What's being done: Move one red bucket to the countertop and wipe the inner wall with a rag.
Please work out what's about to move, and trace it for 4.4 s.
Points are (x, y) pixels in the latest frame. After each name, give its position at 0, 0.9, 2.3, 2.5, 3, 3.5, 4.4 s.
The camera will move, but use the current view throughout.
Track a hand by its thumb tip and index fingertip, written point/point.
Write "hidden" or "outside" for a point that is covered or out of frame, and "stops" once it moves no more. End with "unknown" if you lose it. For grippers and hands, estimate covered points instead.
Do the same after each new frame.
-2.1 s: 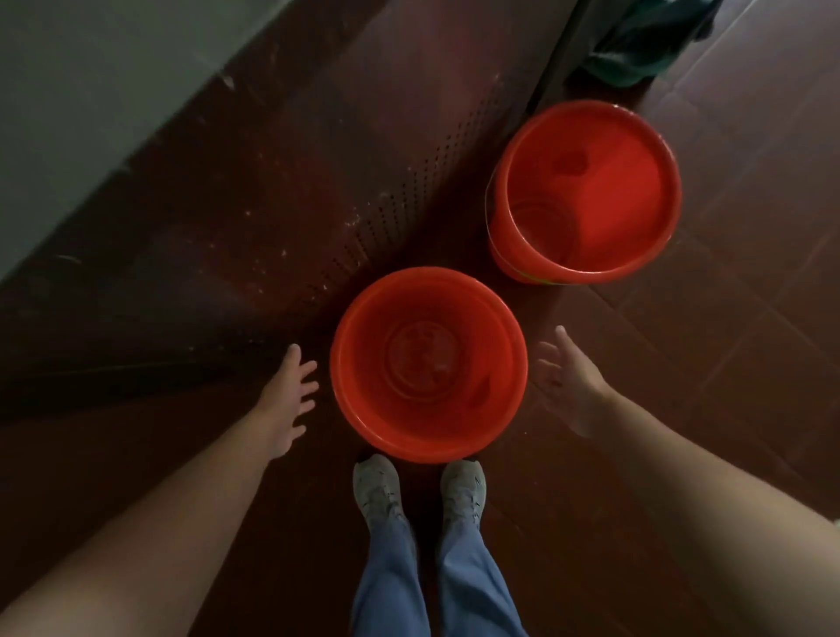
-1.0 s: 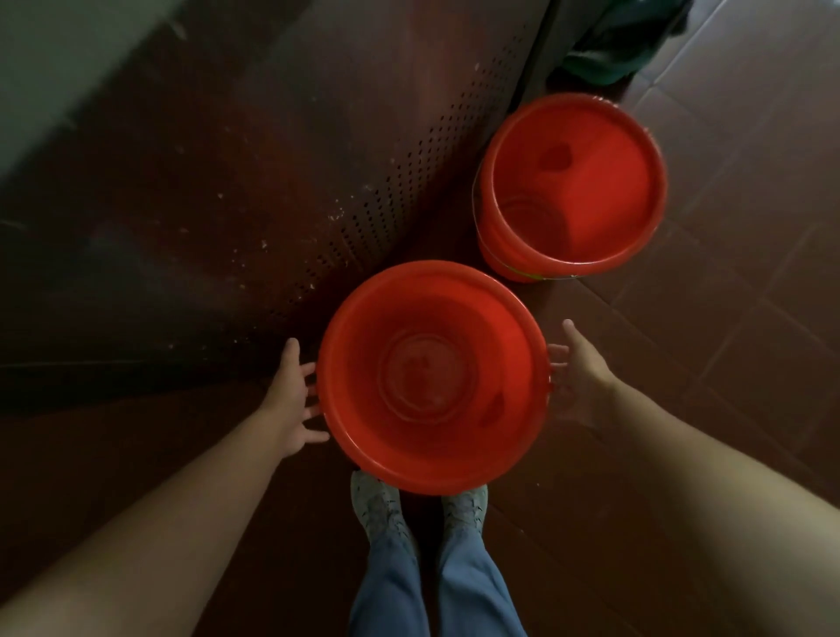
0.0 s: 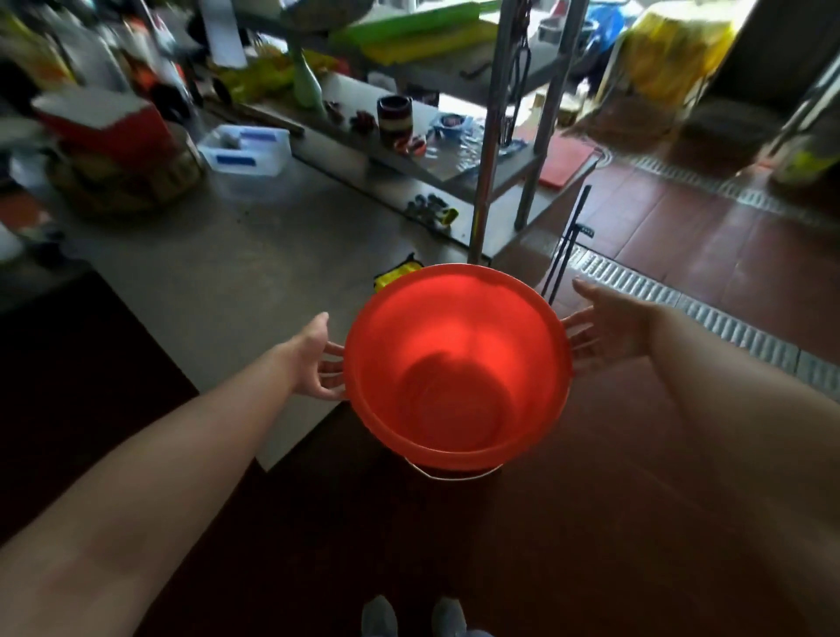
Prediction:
red plastic bucket: (457, 369) (275, 296) (228, 318) stops
yellow rag with black trim: (398, 273) (398, 273) (398, 273) (398, 273) (398, 273) (409, 282) (389, 186)
left hand: (326, 313)/(351, 353) (104, 243)/(150, 287) (332, 154)/(323, 173) (371, 183)/(356, 207) (398, 280)/(406, 294) (399, 294)/(411, 300) (366, 157)/(345, 148)
right hand: (571, 278)/(554, 334) (354, 202)/(364, 250) (404, 137)/(412, 170) (418, 160)/(424, 185) (433, 282)/(431, 282) (430, 294)/(427, 293) (394, 151)/(392, 153)

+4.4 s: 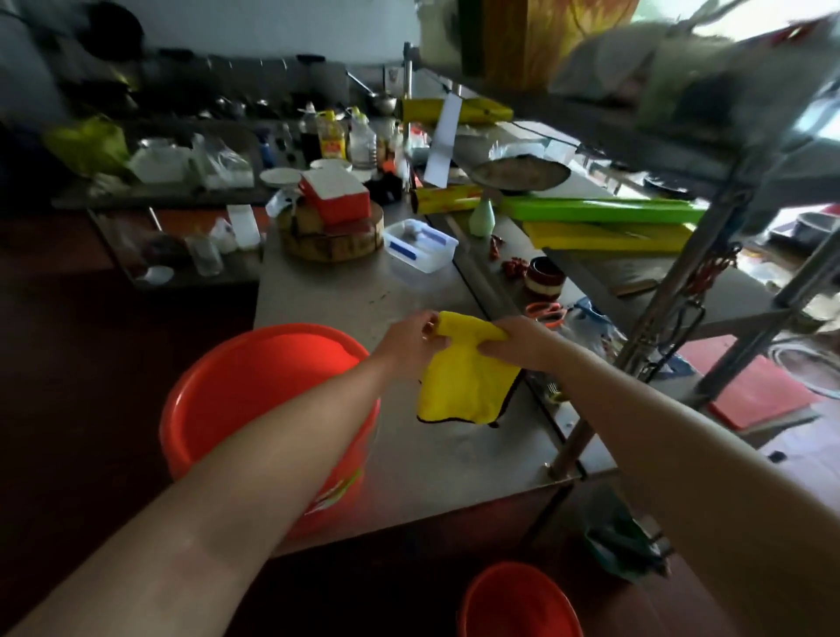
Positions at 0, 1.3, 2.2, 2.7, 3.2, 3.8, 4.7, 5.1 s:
red plastic bucket: (266, 410) (290, 417) (295, 422) (297, 425) (296, 430) (293, 428) (285, 427) (282, 423)
yellow rag with black trim: (467, 372) (247, 497) (298, 495) (298, 506) (311, 498) (320, 485) (308, 482) (309, 484)
left hand: (448, 342)/(437, 321) (193, 497)/(226, 453) (171, 487)/(192, 467) (217, 526)/(229, 498) (176, 519)/(199, 479) (162, 503)/(184, 481) (156, 500)/(182, 478) (235, 523)/(245, 493)
right hand: (481, 349)/(482, 346) (230, 484)/(269, 486) (244, 518)/(266, 478) (239, 530)/(264, 487) (255, 527)/(276, 487) (267, 506)/(286, 481) (256, 499)/(274, 477) (253, 498)/(276, 483)

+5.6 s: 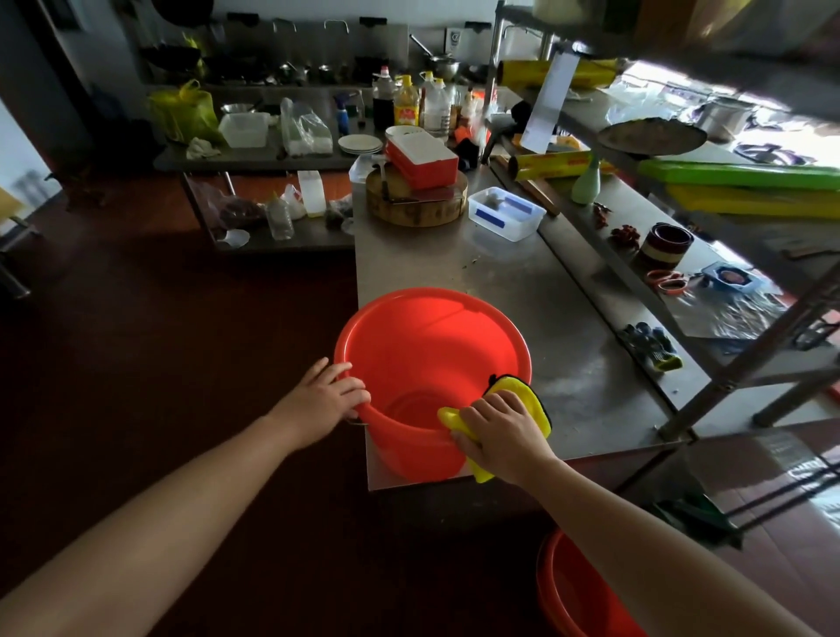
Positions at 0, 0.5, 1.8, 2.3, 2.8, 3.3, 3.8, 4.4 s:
red plastic bucket: (432, 376) (434, 374) (428, 368) (433, 372) (431, 372) (452, 373) (477, 378) (463, 390)
yellow rag with black trim: (499, 423) (499, 425) (491, 415) (504, 410) (503, 413) (508, 436) (516, 464) (479, 474)
left hand: (357, 406)/(372, 391) (418, 444)/(426, 426) (426, 441)/(427, 418) (342, 384)/(357, 368) (382, 395)/(358, 350) (374, 389)/(344, 338) (390, 358)/(384, 315) (377, 370)/(370, 317)
right hand: (456, 426)/(472, 419) (456, 430)/(471, 422) (446, 418)/(462, 411) (458, 412)/(477, 410) (456, 413)/(478, 417) (460, 455)/(474, 430) (478, 469)/(475, 449) (479, 528)/(449, 463)

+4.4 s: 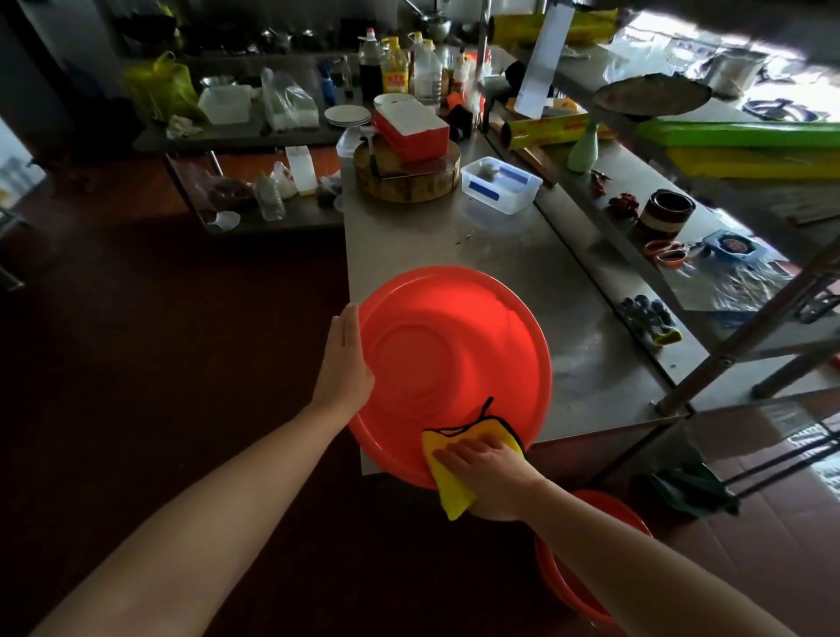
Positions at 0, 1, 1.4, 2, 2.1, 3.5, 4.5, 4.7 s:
red plastic bucket: (449, 376) (449, 381) (452, 383) (435, 372) (430, 373) (440, 372) (437, 367) (441, 365)
yellow rag with black trim: (469, 460) (457, 454) (458, 461) (453, 446) (453, 446) (448, 400) (436, 397) (433, 397)
left hand: (360, 358)/(350, 304) (361, 365)/(373, 300) (360, 374)/(374, 310) (395, 493)/(381, 445) (390, 492)/(382, 448) (410, 489)/(387, 461) (410, 487)/(386, 461) (414, 481)/(386, 457)
right hand: (468, 513)/(438, 449) (414, 483)/(423, 442) (408, 466)/(424, 456) (454, 495)/(428, 443) (451, 497)/(426, 445) (433, 410)/(448, 417) unknown

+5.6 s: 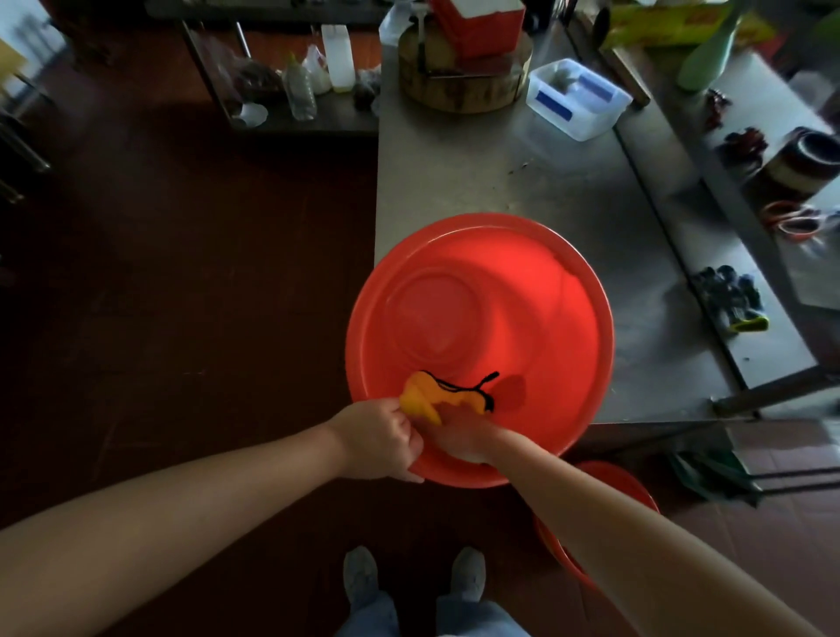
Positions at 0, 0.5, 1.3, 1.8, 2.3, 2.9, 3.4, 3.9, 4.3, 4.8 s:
red plastic bucket: (479, 348) (486, 359) (480, 354) (469, 335) (472, 330) (488, 339) (490, 344) (500, 343) (500, 336) (499, 328)
yellow rag with black trim: (444, 398) (509, 402) (457, 404) (444, 376) (473, 415) (459, 377) (503, 434) (484, 382) (489, 395) (496, 417)
left hand: (421, 479)/(398, 439) (418, 487)/(395, 443) (420, 483)/(395, 444) (420, 468)/(391, 434) (423, 460)/(394, 424) (418, 473)/(396, 435) (412, 464)/(404, 414) (407, 453)/(393, 409) unknown
right hand: (413, 422)/(427, 413) (494, 439)/(498, 409) (453, 427)/(442, 410) (420, 381)/(428, 391) (493, 402)/(488, 381) (433, 389)/(445, 380) (476, 450)/(492, 435) (465, 402)/(475, 397) unknown

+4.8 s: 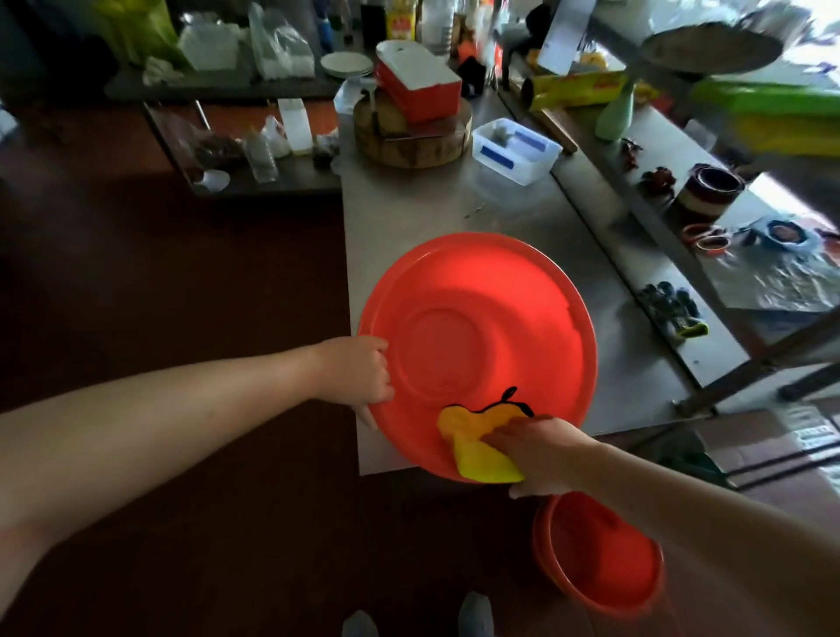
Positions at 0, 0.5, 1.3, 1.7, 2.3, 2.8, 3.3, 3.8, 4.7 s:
red plastic bucket: (476, 356) (469, 345) (468, 360) (492, 366) (497, 372) (500, 377) (479, 364) (490, 363) (500, 362)
yellow rag with black trim: (484, 440) (459, 431) (494, 434) (489, 430) (473, 416) (461, 407) (511, 376) (474, 421) (507, 436)
left hand: (381, 425)/(376, 386) (422, 471)/(409, 430) (432, 485)/(429, 442) (442, 483)/(440, 440) unknown
right hand: (510, 497)/(481, 440) (483, 476)/(456, 429) (529, 475)/(495, 435) (470, 458)/(464, 441) unknown

